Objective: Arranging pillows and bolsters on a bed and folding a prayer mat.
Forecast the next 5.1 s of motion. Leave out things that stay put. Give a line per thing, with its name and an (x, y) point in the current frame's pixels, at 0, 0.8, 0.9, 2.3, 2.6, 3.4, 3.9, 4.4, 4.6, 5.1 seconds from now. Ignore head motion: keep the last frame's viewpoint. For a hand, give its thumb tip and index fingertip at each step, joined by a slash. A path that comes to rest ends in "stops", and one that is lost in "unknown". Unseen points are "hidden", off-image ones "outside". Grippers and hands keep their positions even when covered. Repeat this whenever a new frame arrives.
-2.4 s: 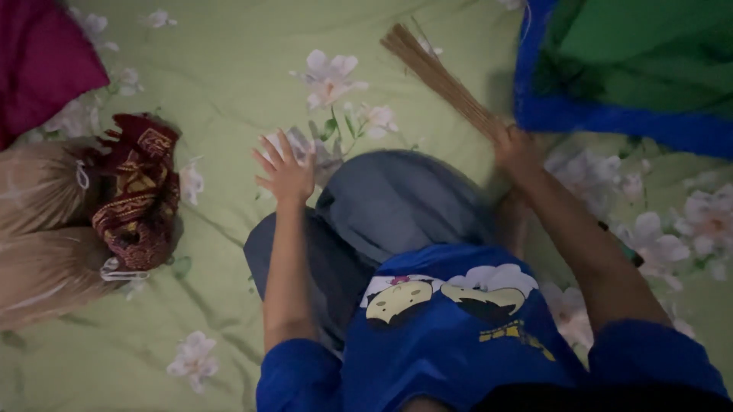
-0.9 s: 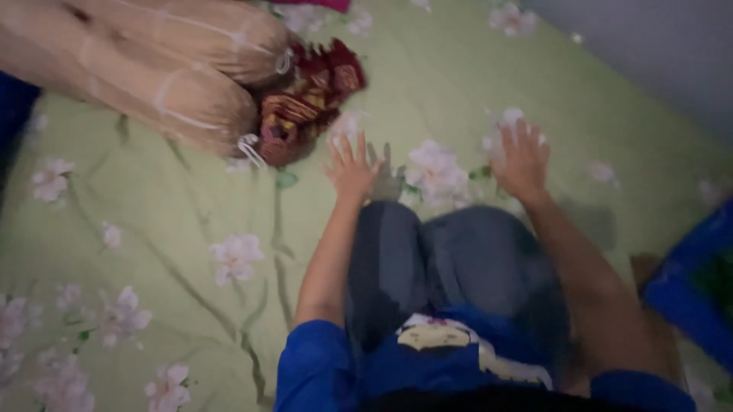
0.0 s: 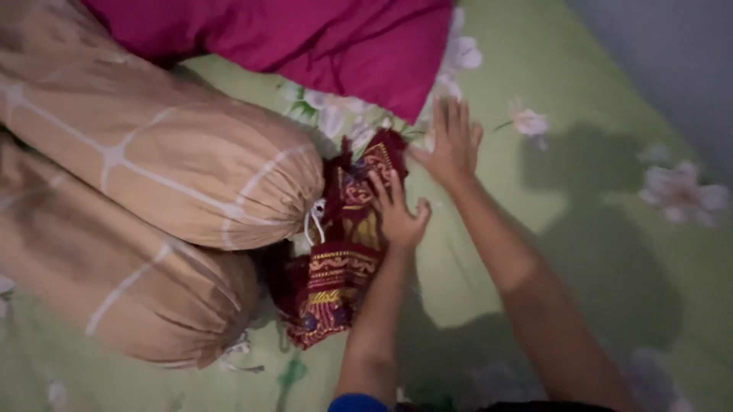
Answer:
magenta pillow: (326, 34) (371, 52) (401, 96) outside outside outside hidden hidden hidden hidden
left hand: (424, 201)/(392, 169) (421, 228)/(367, 193) (427, 251)/(371, 213) outside outside outside unknown
right hand: (410, 151)/(438, 97) (524, 197)/(520, 190) (532, 234)/(530, 227) outside outside outside unknown

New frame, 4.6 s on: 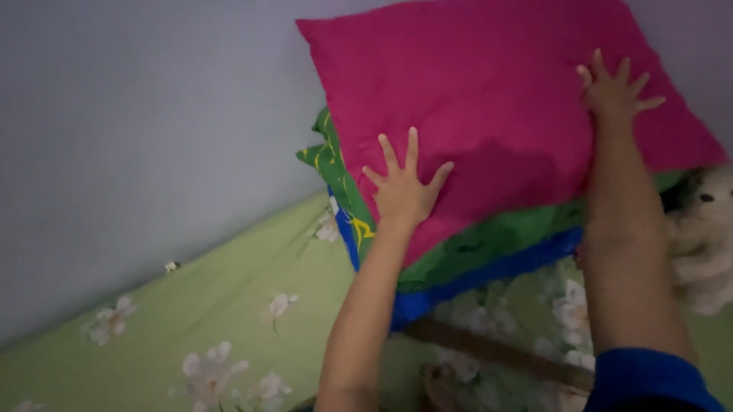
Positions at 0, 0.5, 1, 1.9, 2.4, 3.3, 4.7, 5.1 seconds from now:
magenta pillow: (493, 103) (498, 106) (495, 119) (527, 144) (448, 156) stops
left hand: (451, 169)/(409, 127) (388, 217)/(345, 185) (382, 250)/(352, 228) (414, 285)/(396, 236) (278, 336)/(228, 309) outside outside outside
right hand: (577, 67)/(601, 48) (565, 66)/(601, 38) (443, 83)/(477, 42) (460, 120)/(483, 73) (267, 244)/(261, 195) outside outside outside

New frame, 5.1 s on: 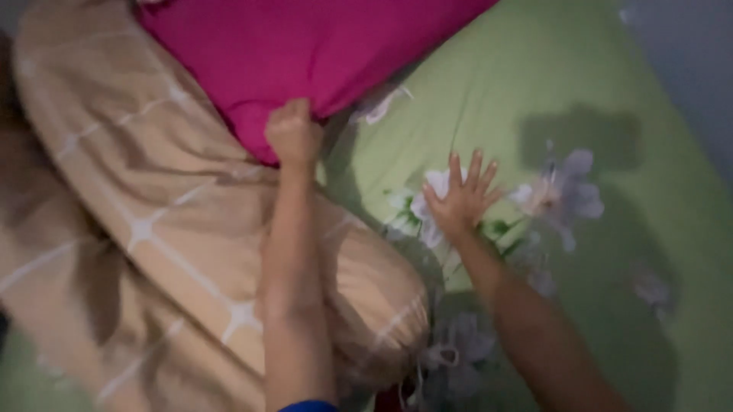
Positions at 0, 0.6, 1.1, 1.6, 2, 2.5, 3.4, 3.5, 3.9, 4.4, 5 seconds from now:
magenta pillow: (304, 46) (439, 227) (494, 316) (499, 314) (481, 303) (570, 302) outside outside outside outside outside
left hand: (304, 122)/(301, 111) (383, 404)/(392, 398) outside outside/(323, 371) (360, 387)/(338, 353) outside/(402, 394) outside outside outside (467, 360)/(455, 324) (436, 226)/(420, 194)
right hand: (422, 189)/(456, 155) (590, 371)/(581, 346) outside outside outside outside outside outside outside outside (482, 248)/(507, 212)

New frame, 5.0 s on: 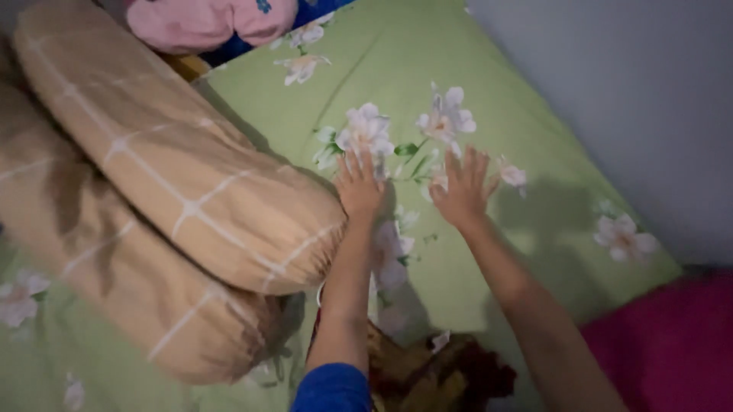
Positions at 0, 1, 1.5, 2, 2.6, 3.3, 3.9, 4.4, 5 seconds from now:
pink duck-shaped plush pillow: (212, 21) (212, 21) outside (400, 11) (399, 65) (433, 217) outside outside hidden
left hand: (382, 184)/(364, 152) (358, 123)/(338, 98) (432, 163)/(410, 133) (413, 162)/(393, 132) (345, 125)/(310, 118) (369, 289)/(367, 271) (456, 398)/(459, 361) unknown
right hand: (432, 192)/(452, 152) (319, 74)/(331, 29) (392, 55)/(383, 34) (540, 41)/(547, 25) (484, 142)/(482, 123) (519, 287)/(510, 273) outside outside unknown

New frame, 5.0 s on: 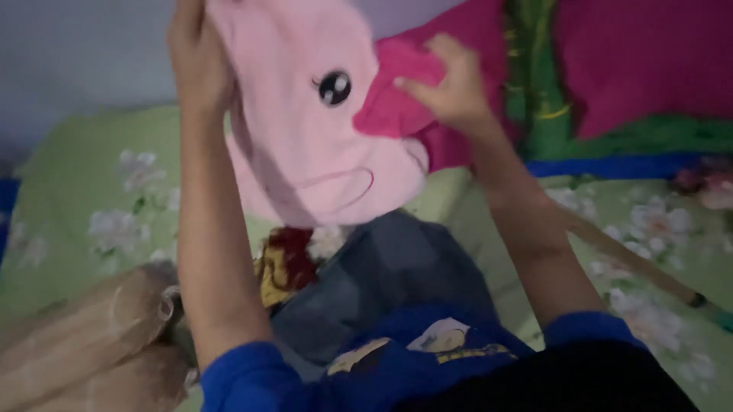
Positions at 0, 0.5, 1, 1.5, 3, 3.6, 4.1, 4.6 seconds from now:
pink duck-shaped plush pillow: (321, 120) outside outside (475, 59) hidden hidden hidden hidden
tan checked bolster: (80, 326) (80, 326) (80, 326) (80, 326) outside (151, 286) (159, 293) (161, 293)
left hand: (217, 12)/(229, 5) (481, 11)/outside (462, 75)/(442, 27) (295, 150)/(252, 127) (171, 379)/(122, 404) (128, 350)/(90, 378) (122, 322)/(103, 365) (71, 343)/(94, 346)
right hand: (398, 82)/(418, 53) (559, 3)/outside (533, 3)/outside (339, 96)/(338, 40) (141, 265)/(139, 260) (316, 189)/(314, 179) (267, 234)/(254, 201) (262, 206)/(258, 204)

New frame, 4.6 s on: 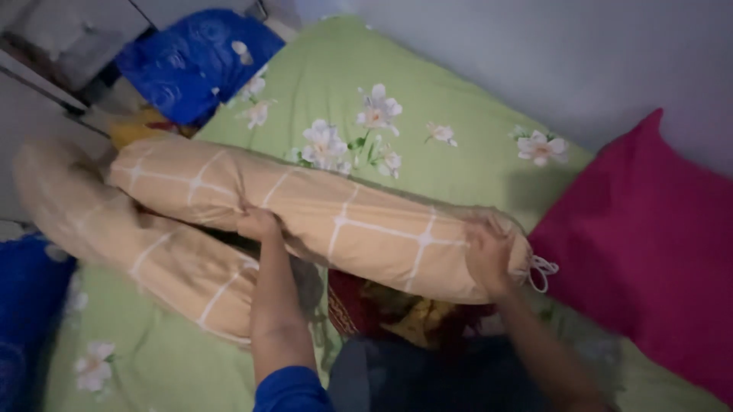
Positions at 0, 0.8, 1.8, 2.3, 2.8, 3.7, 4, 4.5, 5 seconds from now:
tan checked bolster: (321, 217) (452, 54) (447, 96) stops
tan checked bolster: (132, 252) (132, 252) (132, 252) (214, 199) (198, 235) (293, 214) (296, 199) (309, 206) (351, 183)
left hand: (241, 199)/(249, 210) (450, 85)/(432, 63) (340, 163)/(315, 145) (251, 238)/(222, 232) (270, 228)/(240, 219) (246, 224)/(213, 227) (249, 204)/(216, 222) (246, 218)/(239, 239) (233, 155)/(226, 159)
right hand: (465, 233)/(461, 226) (514, 134)/(534, 103) (457, 156)/(488, 127) (329, 210)/(334, 201) (387, 212)/(391, 195) (433, 227)/(441, 190) (436, 222)/(433, 199) (455, 228)/(451, 215) (491, 212)/(490, 196)

